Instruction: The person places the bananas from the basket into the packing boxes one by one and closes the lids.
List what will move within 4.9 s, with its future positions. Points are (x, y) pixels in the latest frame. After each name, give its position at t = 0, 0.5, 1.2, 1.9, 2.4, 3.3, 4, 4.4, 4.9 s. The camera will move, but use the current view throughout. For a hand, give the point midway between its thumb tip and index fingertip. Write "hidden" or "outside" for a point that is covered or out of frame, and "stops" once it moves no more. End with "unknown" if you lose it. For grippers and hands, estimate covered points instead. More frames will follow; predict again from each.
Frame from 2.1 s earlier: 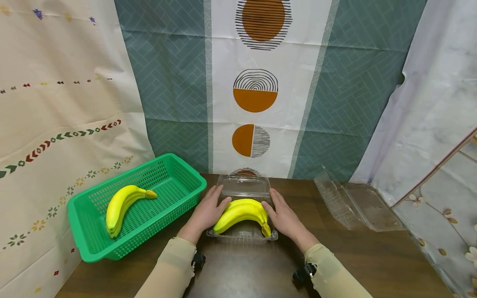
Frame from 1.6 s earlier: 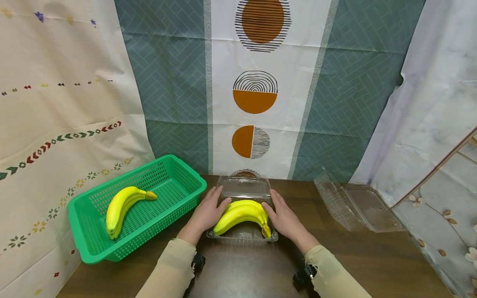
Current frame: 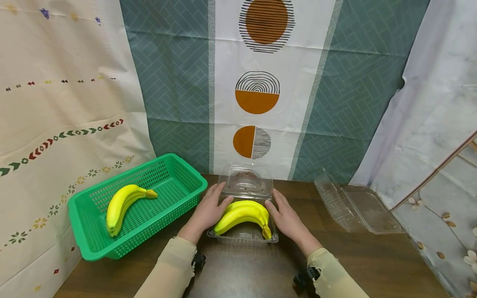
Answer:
right hand: (268, 196) (269, 194) (270, 193) (272, 191) (273, 191) (275, 189) (276, 187) stops

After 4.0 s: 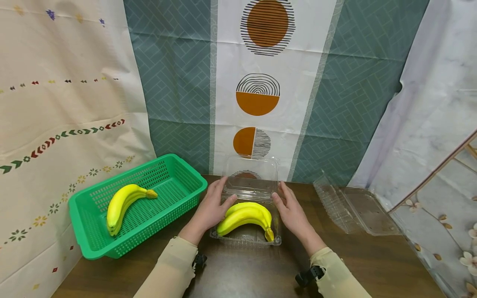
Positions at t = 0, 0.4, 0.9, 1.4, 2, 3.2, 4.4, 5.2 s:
yellow banana bunch: (247, 214) (247, 214) (247, 214) (247, 214) (247, 214) (247, 214) (252, 205) (252, 202)
left hand: (229, 186) (228, 183) (227, 181) (225, 181) (223, 181) (221, 192) (224, 198) (223, 204)
right hand: (275, 188) (276, 186) (277, 185) (278, 185) (280, 187) (282, 192) (282, 193) (282, 200)

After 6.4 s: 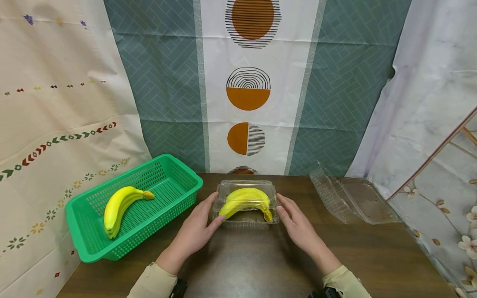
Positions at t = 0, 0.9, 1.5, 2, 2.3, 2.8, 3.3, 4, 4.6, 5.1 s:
left hand: (219, 205) (219, 207) (219, 208) (216, 206) (215, 206) (213, 209) (212, 213) (212, 217) stops
right hand: (275, 201) (272, 204) (271, 205) (272, 207) (272, 208) (272, 208) (273, 207) (274, 219) (275, 223) (276, 224)

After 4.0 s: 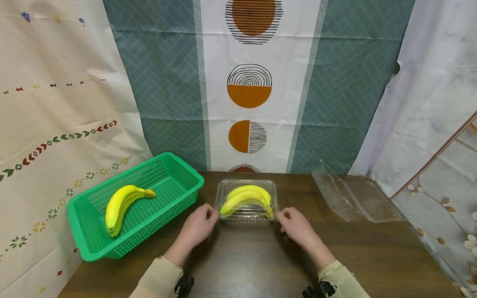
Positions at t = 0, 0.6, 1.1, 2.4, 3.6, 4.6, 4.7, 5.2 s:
left hand: (213, 216) (212, 217) (212, 218) (211, 218) (211, 218) (212, 209) (212, 207) (216, 205)
right hand: (276, 218) (276, 222) (277, 222) (277, 222) (278, 221) (277, 211) stops

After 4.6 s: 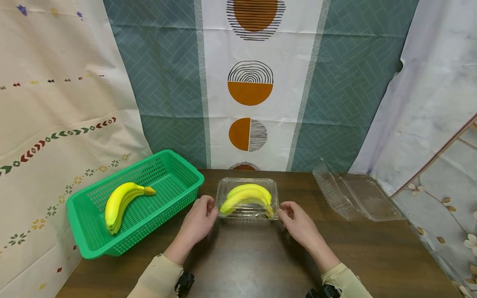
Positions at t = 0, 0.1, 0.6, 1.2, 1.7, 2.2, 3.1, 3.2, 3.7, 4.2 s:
left hand: (213, 207) (212, 205) (217, 203) (223, 207) (229, 212) (233, 215) (234, 218) (234, 218) (234, 217) (232, 213)
right hand: (277, 209) (278, 208) (278, 206) (275, 208) (268, 214) (264, 218) stops

